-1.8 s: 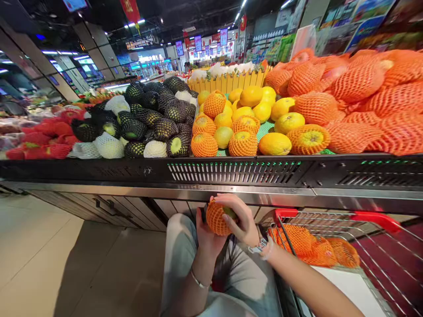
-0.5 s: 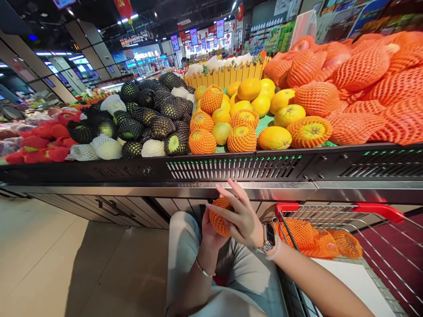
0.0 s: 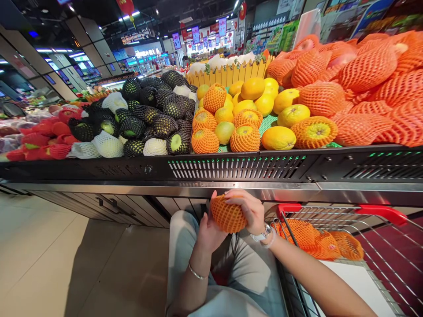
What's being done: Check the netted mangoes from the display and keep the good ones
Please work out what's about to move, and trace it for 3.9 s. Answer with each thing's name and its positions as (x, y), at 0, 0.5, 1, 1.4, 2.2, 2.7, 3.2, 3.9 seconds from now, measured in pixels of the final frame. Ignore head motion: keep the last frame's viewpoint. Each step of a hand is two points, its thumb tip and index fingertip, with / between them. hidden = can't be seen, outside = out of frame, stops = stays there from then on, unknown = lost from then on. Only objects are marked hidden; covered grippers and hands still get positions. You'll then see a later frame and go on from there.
yellow-green mango in orange net: (229, 213) (231, 203) (225, 209) (228, 211) (226, 213) (227, 221) (227, 207) (232, 217)
left hand: (206, 211)/(219, 195) (248, 214)/(209, 191) (227, 206)/(225, 199) (222, 211)/(228, 203) (218, 216)/(227, 205) (215, 226)/(226, 218) (207, 226)/(192, 193) (214, 205)/(240, 215)
right hand: (242, 204)/(226, 203) (233, 192)/(220, 191) (229, 196)/(221, 199) (227, 194)/(223, 197) (230, 200)/(222, 200) (233, 206)/(223, 204) (228, 197)/(221, 195) (230, 190)/(217, 196)

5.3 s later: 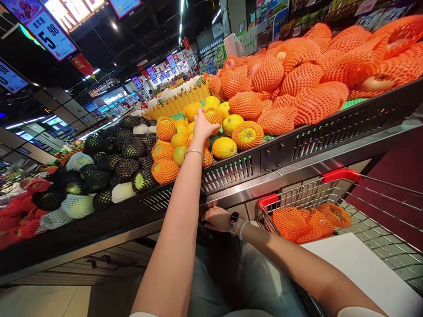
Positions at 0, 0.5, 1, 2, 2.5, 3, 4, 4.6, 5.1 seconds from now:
yellow-green mango in orange net: (212, 118) (215, 124) (216, 122) (214, 131) stops
orange foam net sleeve: (289, 222) (289, 222) (289, 222) hidden hidden (205, 223) (218, 223) (221, 217) (230, 204)
left hand: (218, 126)/(206, 111) (221, 132)/(209, 116) (221, 133)/(208, 107) (217, 184)/(223, 177) (216, 231)/(224, 231) (200, 228)/(193, 216) (208, 238)/(211, 241) (197, 231)/(199, 221) (200, 174)/(206, 164)

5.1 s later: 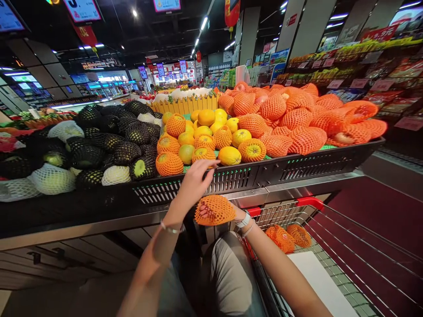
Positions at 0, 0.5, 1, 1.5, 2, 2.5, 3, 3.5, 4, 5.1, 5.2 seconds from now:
orange foam net sleeve: (219, 207) (229, 196) (225, 196) (219, 198) (199, 227) (197, 227) (198, 227) (196, 225) (198, 230) (198, 222) (198, 223)
yellow mango: (229, 156) (231, 155) (230, 154) (170, 183) (175, 223) (183, 225) (189, 226) (191, 225) (196, 230) (193, 221) (193, 221)
left hand: (213, 170)/(220, 163) (227, 165)/(236, 148) (234, 162)/(231, 147) (189, 195)/(147, 171) (166, 225)/(166, 215) (178, 226)/(177, 217) (185, 226)/(186, 217) (181, 224)/(185, 218) (183, 223)/(193, 216) (187, 233)/(184, 216) (187, 233)/(184, 216)

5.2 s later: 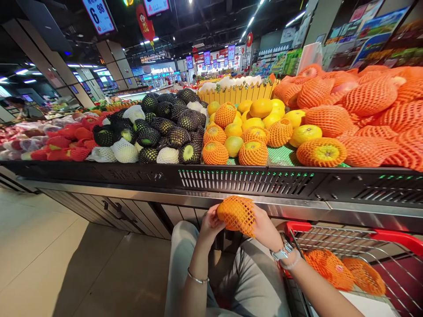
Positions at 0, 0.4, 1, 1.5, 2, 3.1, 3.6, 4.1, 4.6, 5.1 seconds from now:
orange foam net sleeve: (237, 216) (248, 217) (237, 221) (242, 212) (237, 213) (227, 221) (234, 225) (235, 225) (241, 231) (234, 228)
yellow mango: (231, 212) (242, 216) (233, 219) (239, 210) (236, 211) (230, 221) (235, 225) (235, 225) (241, 230) (235, 227)
left hand: (226, 222)/(222, 205) (228, 220)/(228, 213) (217, 213)/(221, 213) (221, 224)/(217, 208) (219, 219)/(220, 219) (212, 218)/(216, 213) (219, 218)/(228, 216) (212, 220)/(219, 208) (218, 214)/(233, 212) (217, 213)/(229, 213)
right hand: (235, 218)/(232, 204) (260, 212)/(252, 211) (240, 226)/(232, 211) (240, 219)/(241, 198) (241, 219)/(243, 203) (234, 225)/(230, 208) (240, 229)/(230, 207) (250, 219)/(236, 206) (254, 231)/(238, 229) (253, 238)/(234, 207)

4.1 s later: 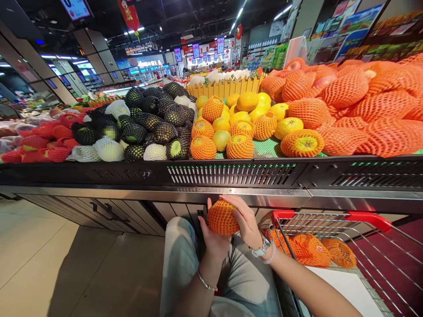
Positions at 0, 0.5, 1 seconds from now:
left hand: (201, 214)/(209, 203) (208, 209)/(221, 205) (206, 207)/(218, 207)
right hand: (236, 211)/(222, 200) (238, 222)/(224, 221) (238, 228)/(220, 201)

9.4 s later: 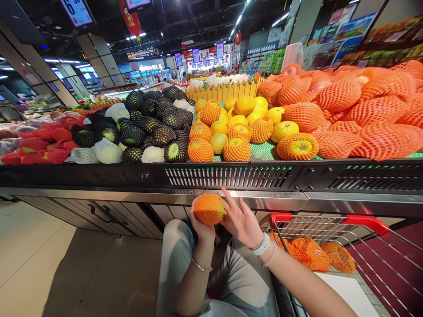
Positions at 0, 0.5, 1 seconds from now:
orange foam net sleeve: (209, 210) (212, 216) (212, 220)
yellow mango: (210, 210) (213, 216) (213, 220)
right hand: (237, 196)/(221, 188) (208, 239)/(216, 195) (208, 240)/(209, 205)

